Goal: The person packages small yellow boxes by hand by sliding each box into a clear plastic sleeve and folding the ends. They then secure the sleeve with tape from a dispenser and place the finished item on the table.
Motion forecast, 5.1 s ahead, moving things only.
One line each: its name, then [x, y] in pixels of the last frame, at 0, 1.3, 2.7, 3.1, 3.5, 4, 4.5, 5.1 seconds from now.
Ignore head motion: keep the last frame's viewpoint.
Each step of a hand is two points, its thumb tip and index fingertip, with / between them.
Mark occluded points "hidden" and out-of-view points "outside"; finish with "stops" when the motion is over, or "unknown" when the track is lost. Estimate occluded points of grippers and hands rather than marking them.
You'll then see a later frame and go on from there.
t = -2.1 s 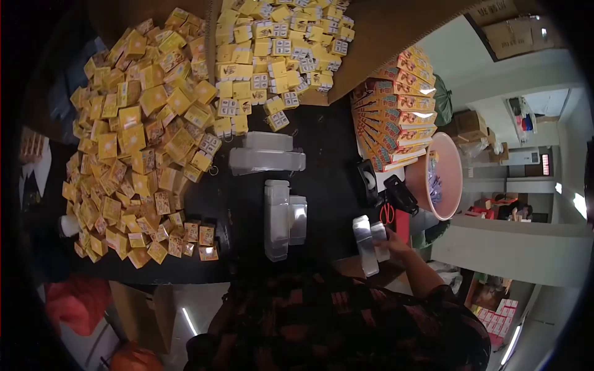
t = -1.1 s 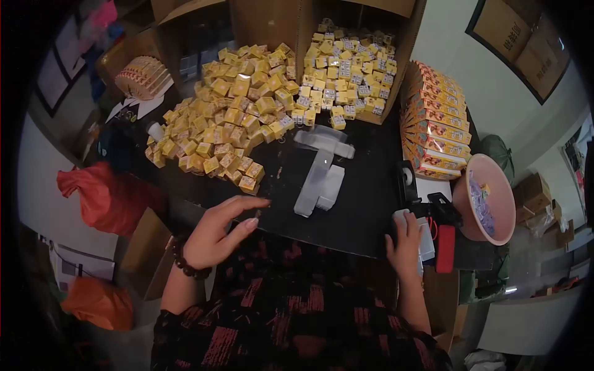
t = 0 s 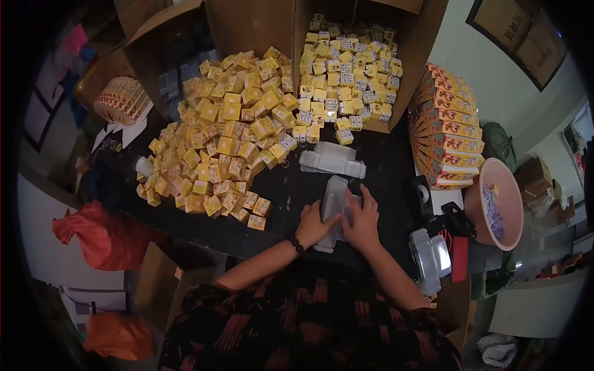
stack of flat clear plastic sleeves: [334, 211] [338, 216] [320, 190] [317, 181] [324, 164] [338, 186] [343, 184] [344, 183]
stack of flat clear plastic sleeves: [332, 160] [332, 160] [332, 160] [332, 160] [348, 159] [340, 189] stops
left hand: [337, 218]/[320, 202] [346, 235]/[323, 218] [314, 186]/[316, 182] [307, 172]/[314, 169] [312, 155]/[318, 154] [337, 171]/[325, 170] [333, 204]/[317, 180] [303, 257]/[301, 254]
right hand: [347, 215]/[352, 191] [351, 236]/[355, 232] [381, 293]/[374, 294] [395, 304]/[396, 297] [353, 135]/[347, 141] [345, 187]/[359, 189] [356, 198]/[361, 185] [338, 255]/[333, 241]

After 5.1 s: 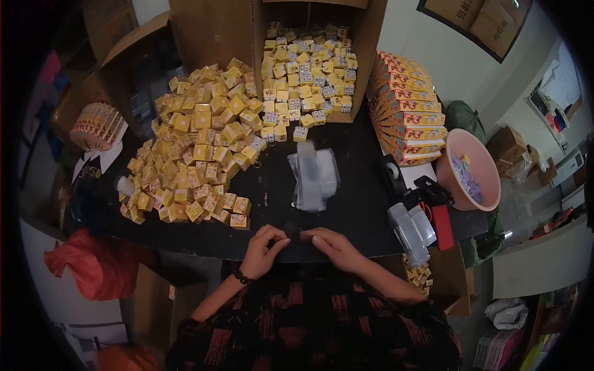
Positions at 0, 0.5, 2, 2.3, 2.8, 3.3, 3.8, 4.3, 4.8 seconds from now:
black tape dispenser: [390, 175] [380, 172] [361, 169] stops
clear plastic sleeve: [295, 232] [284, 256] [192, 240] [232, 211] [259, 221] [266, 221] [264, 219] [256, 219] [276, 201]
small yellow box: [239, 221] [239, 221] [243, 235] [260, 237] [294, 198] [286, 211] [283, 209] [271, 210] [279, 203]
left hand: [287, 243]/[284, 241] [289, 267]/[294, 267] [207, 265]/[196, 239] [261, 252]/[234, 208] [254, 232]/[258, 214] [264, 238]/[263, 216] [255, 237]/[255, 218] [257, 238]/[256, 223] [254, 259]/[257, 241]
right hand: [319, 234]/[313, 223] [380, 192]/[397, 174] [250, 241]/[240, 223] [267, 247]/[257, 227] [297, 210]/[306, 194] [294, 223]/[289, 200] [294, 221]/[291, 199] [282, 221]/[275, 201] [288, 213]/[295, 185]

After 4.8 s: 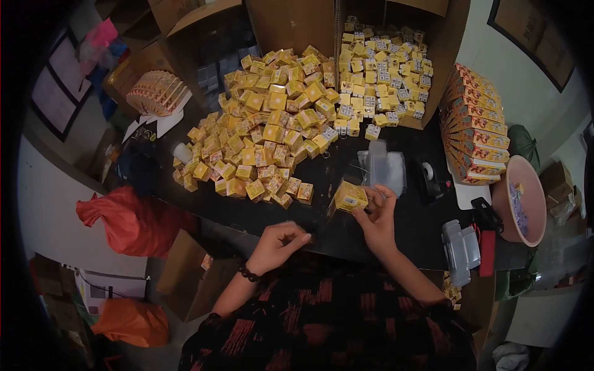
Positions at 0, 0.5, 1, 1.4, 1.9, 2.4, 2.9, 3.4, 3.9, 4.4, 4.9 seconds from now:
clear plastic sleeve: [348, 195] [334, 217] [339, 216] [342, 219] [325, 218] [290, 246] [330, 190] [339, 203] [338, 221] [337, 222] [337, 242]
small yellow box: [350, 198] [335, 222] [340, 218] [342, 221] [322, 208] [323, 204] [325, 200] [332, 216] [332, 233] [332, 233] [337, 253]
yellow and white keychain toy: [372, 133] [372, 133] [372, 133] [372, 133] [372, 133] [370, 120] [366, 175] [340, 204] [341, 222] [340, 224] [337, 236]
left hand: [312, 249]/[319, 231] [332, 237]/[336, 203] [336, 228]/[324, 196] [341, 232]/[334, 200] [321, 216]/[317, 206] [273, 263]/[288, 245] [336, 210]/[323, 175] [334, 222]/[330, 186] [342, 246]/[346, 205] [341, 249]/[347, 207] [327, 216]/[349, 220]
right hand: [357, 209]/[369, 183] [345, 223]/[339, 205] [351, 217]/[357, 212] [350, 214]/[347, 209] [364, 176]/[357, 169] [373, 128]/[369, 117] [360, 184]/[365, 163] [351, 211]/[351, 199] [354, 233]/[353, 222] [351, 228]/[349, 221] [344, 235]/[345, 223]

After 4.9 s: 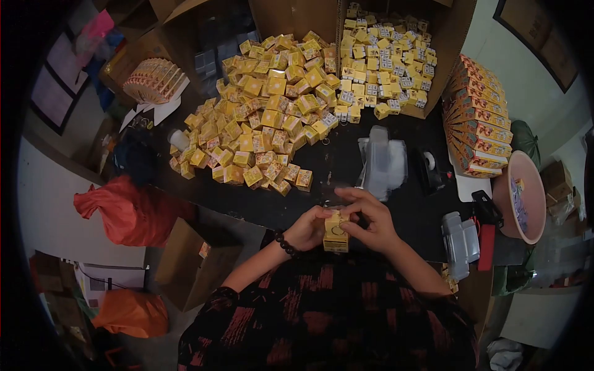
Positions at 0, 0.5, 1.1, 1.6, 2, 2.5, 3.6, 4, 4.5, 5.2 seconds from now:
stack of flat clear plastic sleeves: [384, 161] [384, 161] [384, 161] [356, 152] [348, 151] stops
stack of flat clear plastic sleeves: [381, 167] [381, 167] [381, 167] [358, 157] stops
black tape dispenser: [430, 169] [430, 169] [430, 169] [430, 169] [419, 165] [402, 163] stops
clear plastic sleeve: [336, 231] [339, 229] [343, 211] [349, 218] [350, 225] [394, 199] [391, 202] [393, 196] [383, 191] [249, 203]
small yellow box: [336, 243] [334, 241] [340, 222] [345, 230] [345, 237] [391, 203] [385, 206] [390, 199] [385, 185] [248, 209]
yellow and white keychain toy: [336, 225] [342, 224] [345, 205] [352, 211] [354, 220] [396, 197] [395, 200] [396, 195] [383, 202] [248, 198]
left hand: [326, 204]/[349, 208] [341, 238]/[352, 212] [349, 209]/[354, 203] [355, 224]/[358, 213] [357, 233]/[359, 219] [392, 216]/[400, 195] [391, 216]/[398, 190] [390, 209]/[399, 188] [390, 199]/[389, 183] [258, 205]/[240, 190]
right hand: [344, 225]/[344, 212] [348, 215]/[347, 212] [402, 178]/[408, 169] [371, 156]/[384, 150] [414, 178]/[430, 172] [407, 170]/[407, 176] [394, 211]/[391, 219] [410, 176]/[409, 177] [407, 201]/[405, 205] [355, 182]/[367, 173]

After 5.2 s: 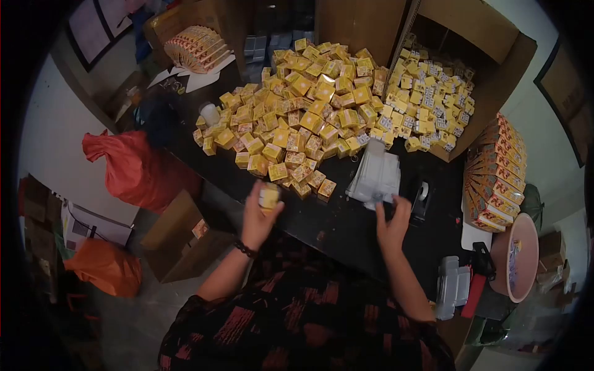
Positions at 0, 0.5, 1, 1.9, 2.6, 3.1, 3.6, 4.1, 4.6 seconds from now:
clear plastic sleeve: [269, 198] [225, 180] stops
small yellow box: [267, 203] [221, 185] stops
yellow and white keychain toy: [270, 192] [228, 174] stops
clear plastic sleeve: hidden [388, 175] [356, 236] [288, 226] [323, 187] [340, 206] [339, 208] [335, 204] [345, 207]
small yellow box: [326, 188] [326, 188] [326, 188] [319, 206] [340, 224] [380, 198] [357, 206] [351, 203] [345, 213]
left hand: [278, 202]/[263, 182] [280, 185]/[272, 165] [348, 239]/[344, 228] [289, 243]/[292, 227] [339, 239]/[328, 187] [329, 211]/[337, 198] [329, 215]/[336, 199] [332, 215]/[338, 197] [333, 227]/[338, 205]
right hand: [377, 205]/[390, 200] [392, 175]/[399, 175] [364, 242]/[363, 235] [321, 220]/[324, 191] [347, 227]/[342, 211] [379, 206]/[391, 192] [360, 213]/[364, 194] [359, 214]/[366, 193] [353, 225]/[360, 200]

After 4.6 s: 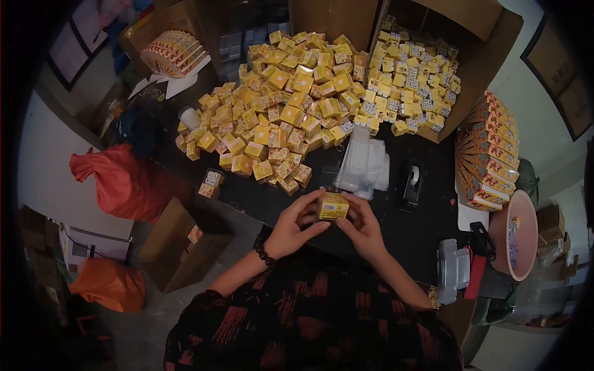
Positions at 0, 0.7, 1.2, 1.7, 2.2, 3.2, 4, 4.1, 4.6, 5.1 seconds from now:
clear plastic sleeve: [332, 201] [336, 218] [336, 218] [281, 249] [334, 196] [343, 217] [346, 238] [343, 239] [346, 244] [379, 225]
small yellow box: [333, 207] [337, 221] [337, 219] [335, 211] [333, 204] [338, 228] [344, 252] [341, 254] [340, 257] [374, 235]
yellow and white keychain toy: [399, 128] [399, 128] [399, 128] [397, 128] [394, 172] [346, 218] [347, 231] [345, 231] [349, 237] [383, 221]
left hand: [322, 223]/[324, 200] [333, 228]/[324, 200] [330, 223]/[336, 206] [270, 254]/[278, 238] [336, 218]/[334, 183] [346, 239]/[355, 193] [343, 225]/[356, 205] [348, 239]/[357, 206] [352, 253]/[361, 211] [389, 213]/[392, 201]
right hand: [343, 219]/[348, 193] [342, 216]/[338, 207] [350, 215]/[342, 210] [403, 131]/[399, 114] [396, 170]/[389, 156] [356, 230]/[360, 218] [357, 234]/[361, 224] [360, 232]/[365, 225] [362, 236]/[358, 230] [418, 204]/[417, 202]

